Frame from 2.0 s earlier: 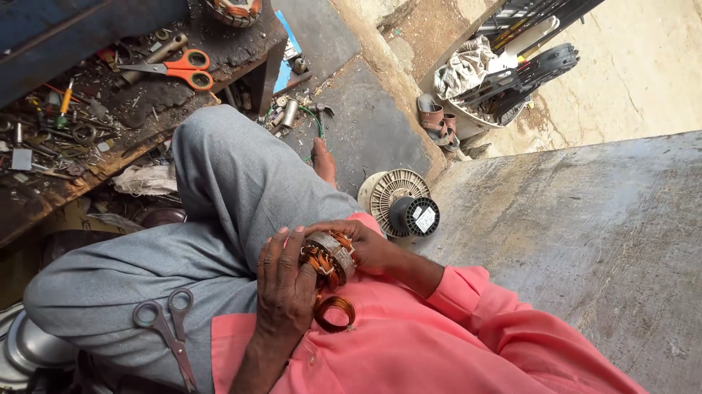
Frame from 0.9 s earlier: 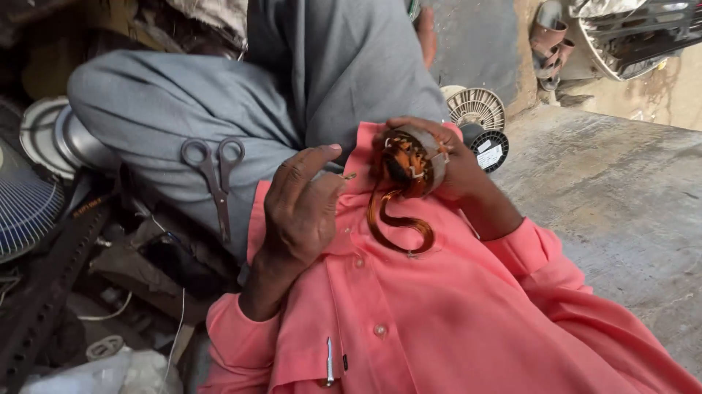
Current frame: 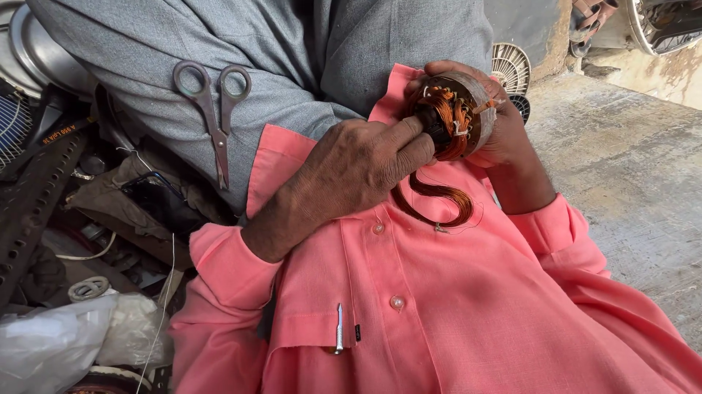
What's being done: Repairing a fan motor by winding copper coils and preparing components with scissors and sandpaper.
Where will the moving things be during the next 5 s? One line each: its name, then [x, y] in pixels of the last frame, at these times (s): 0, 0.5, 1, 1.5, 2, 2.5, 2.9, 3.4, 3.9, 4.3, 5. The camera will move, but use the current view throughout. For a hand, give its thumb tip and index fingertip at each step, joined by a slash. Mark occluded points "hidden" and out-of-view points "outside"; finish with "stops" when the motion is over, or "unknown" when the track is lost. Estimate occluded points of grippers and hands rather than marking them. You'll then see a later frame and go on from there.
fan motor stator with copper windings: [454, 114] [452, 115] [466, 117] [477, 135] [478, 122] [454, 125] [459, 125] [449, 123] [450, 118] [446, 119] [443, 120]
copper wire coil loop: [432, 204] [432, 202] [442, 211] [496, 220] [494, 208] [461, 208] [475, 207] [465, 206] [456, 205] stops
left hand: [411, 155]/[419, 146] [414, 159]/[416, 148] [409, 158]/[418, 149] [375, 166]/[380, 155] [433, 143]/[453, 121] [445, 166]/[441, 160] [425, 153]/[437, 133] [441, 127]/[447, 114] [429, 128]/[434, 113] [432, 134]/[432, 121] [413, 132]/[433, 103]
right hand: [454, 113]/[436, 68] [446, 122]/[429, 74] [466, 124]/[445, 73] [492, 119]/[445, 93] [492, 123]/[444, 82] [443, 124]/[412, 97] [458, 121]/[424, 90] [450, 118]/[418, 86] [441, 108]/[410, 84] [437, 104]/[407, 84] [448, 111]/[414, 84]

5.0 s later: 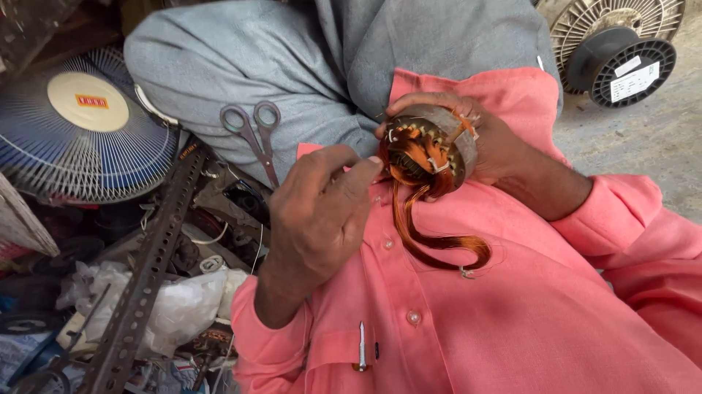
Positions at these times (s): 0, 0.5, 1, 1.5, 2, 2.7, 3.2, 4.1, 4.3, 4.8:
fan motor stator with copper windings: [428, 149] [427, 153] [424, 159] [434, 165] [422, 191] [416, 163] [377, 135] [374, 108] [377, 107] [381, 106]
copper wire coil loop: [439, 244] [437, 244] [436, 252] [455, 256] [461, 294] [506, 203] [480, 123] [464, 51] [474, 72] [473, 95]
left hand: [368, 181]/[375, 156] [386, 187]/[388, 161] [379, 192]/[390, 171] [343, 205]/[348, 189] [383, 262]/[344, 216] [419, 231]/[347, 110] [400, 169]/[331, 75] [384, 135]/[326, 43] [389, 138]/[329, 44] [393, 137]/[328, 46]
right hand: [427, 141]/[395, 110] [422, 161]/[395, 115] [426, 159]/[389, 121] [427, 141]/[389, 132] [419, 139]/[373, 122] [400, 128]/[376, 113] [443, 79]/[423, 8] [454, 121]/[470, 60] [455, 139]/[441, 103] [444, 143]/[436, 125]

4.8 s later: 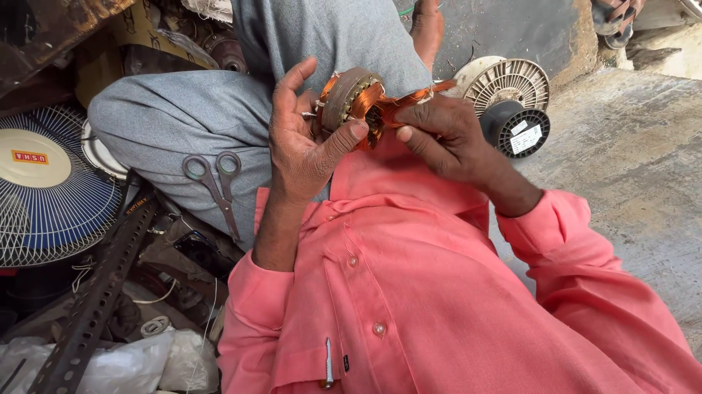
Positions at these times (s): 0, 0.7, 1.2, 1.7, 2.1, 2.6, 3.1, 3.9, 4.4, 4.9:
fan motor stator with copper windings: [352, 105] [346, 106] [349, 106] [370, 100] [362, 114] [399, 124] [397, 144] [367, 166] [351, 158] [350, 163]
copper wire coil loop: [417, 98] [424, 95] [414, 100] [429, 90] [421, 95] [450, 116] [429, 131] [403, 155] [429, 121] [395, 132]
left hand: [362, 127]/[312, 62] [349, 130]/[304, 68] [365, 143]/[312, 75] [149, 137]/[137, 96] [319, 107]/[328, 99] [371, 136]/[354, 127] [380, 155]/[385, 141] [357, 162]/[355, 142] [329, 159]/[335, 150] [320, 168]/[339, 153]
right hand: [400, 135]/[393, 124] [434, 122]/[417, 123] [381, 127]/[378, 117] [402, 117]/[395, 120] [398, 125]/[393, 126] [425, 141]/[419, 138] [413, 158]/[414, 162] [387, 176]/[387, 173] [438, 141]/[424, 139] [389, 169]/[387, 167]

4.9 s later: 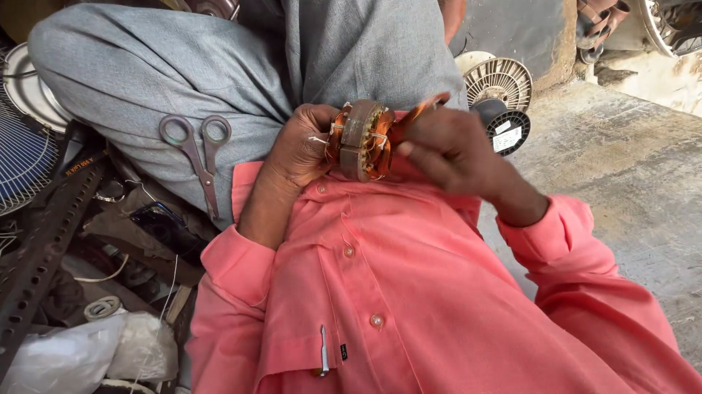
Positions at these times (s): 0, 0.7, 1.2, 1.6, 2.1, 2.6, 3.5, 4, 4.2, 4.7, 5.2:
fan motor stator with copper windings: [363, 140] [386, 148] [376, 152] [372, 159] [365, 155] [363, 154] [366, 158] [368, 160] [367, 162] [363, 160] [361, 154]
copper wire coil loop: [418, 113] [436, 122] [421, 133] [416, 141] [407, 139] [407, 133] [411, 142] [413, 146] [412, 147] [407, 157] [397, 148]
left hand: [329, 141]/[348, 128] [388, 157]/[381, 147] [374, 164]/[376, 147] [369, 166]/[370, 149] [366, 164]/[357, 151] [366, 164]/[355, 152] [371, 174]/[355, 156] [368, 170]/[359, 154] stops
right hand: [407, 151]/[403, 149] [403, 174]/[394, 161] [391, 182]/[383, 162] [401, 185]/[390, 170] [398, 181]/[384, 165] [398, 183]/[373, 170] [402, 189]/[390, 177] [418, 191]/[396, 180] [424, 195]/[407, 189] [414, 163]/[402, 135] [419, 164]/[424, 146]

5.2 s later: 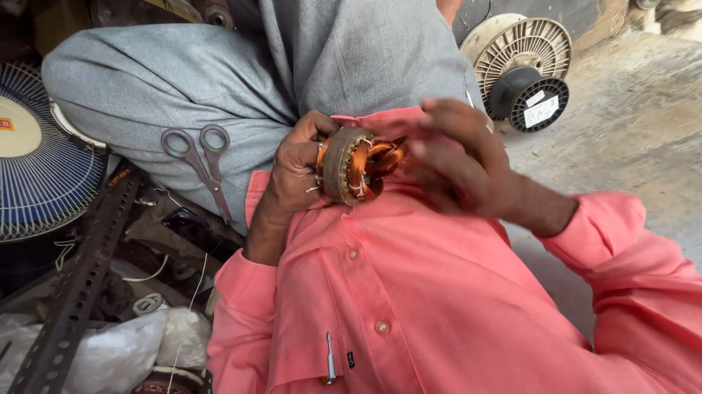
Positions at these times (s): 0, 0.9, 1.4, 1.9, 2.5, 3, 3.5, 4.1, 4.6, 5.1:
fan motor stator with copper windings: [350, 165] [357, 168] [355, 170] [357, 171] [367, 168] [366, 165] [367, 162] [357, 168] stops
copper wire coil loop: [387, 156] [397, 161] [391, 165] [391, 166] [410, 172] [402, 162] [405, 156] [396, 165] stops
left hand: [359, 186]/[350, 165] [352, 175]/[351, 161] [357, 174]/[353, 163] [364, 169]/[359, 153] [366, 161]/[357, 155] [369, 164]/[358, 151] [367, 166]/[361, 150] [365, 166]/[357, 150] stops
right hand: [407, 174]/[405, 158] [386, 184]/[385, 162] [393, 188]/[391, 170] [407, 188]/[399, 169] [401, 184]/[402, 165] [410, 181]/[407, 167] [410, 167]/[388, 120] [403, 199]/[388, 183] [399, 197]/[391, 176] [395, 197]/[387, 177]

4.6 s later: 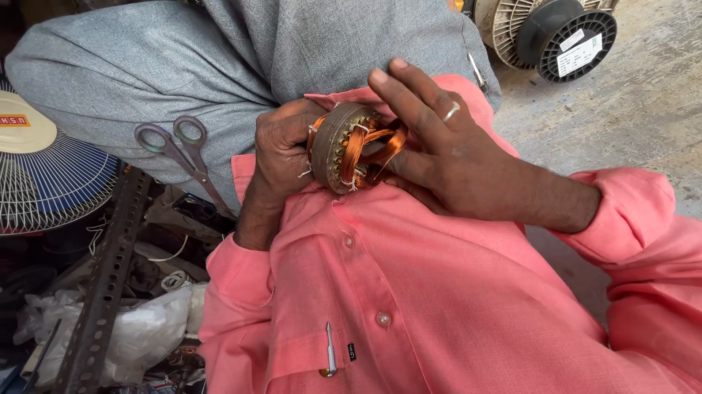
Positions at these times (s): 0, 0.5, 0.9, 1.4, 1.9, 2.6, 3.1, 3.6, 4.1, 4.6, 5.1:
fan motor stator with copper windings: [346, 147] [344, 146] [343, 147] [342, 148] [341, 146] [348, 148] [352, 151] [357, 150] [356, 146] [356, 148] [402, 140]
copper wire coil loop: [386, 143] [385, 139] [385, 140] [382, 141] [383, 136] [396, 144] [401, 147] [399, 145] [397, 136] [396, 141] [437, 97]
left hand: [351, 147]/[339, 129] [351, 149]/[337, 129] [349, 150]/[336, 129] [347, 150]/[339, 128] [349, 148]/[339, 128] [356, 149]/[339, 135] [357, 146]/[344, 134] [356, 155]/[344, 142] [347, 135]/[335, 134] [352, 141]/[338, 139] [376, 168]/[356, 162]
right hand: [394, 179]/[382, 156] [389, 179]/[376, 159] [384, 177]/[383, 153] [388, 185]/[380, 163] [397, 178]/[381, 165] [381, 166]/[379, 138] [384, 161]/[382, 138] [390, 159]/[387, 143] [385, 158]/[387, 136] [390, 169]/[390, 147] [412, 121]/[402, 99]

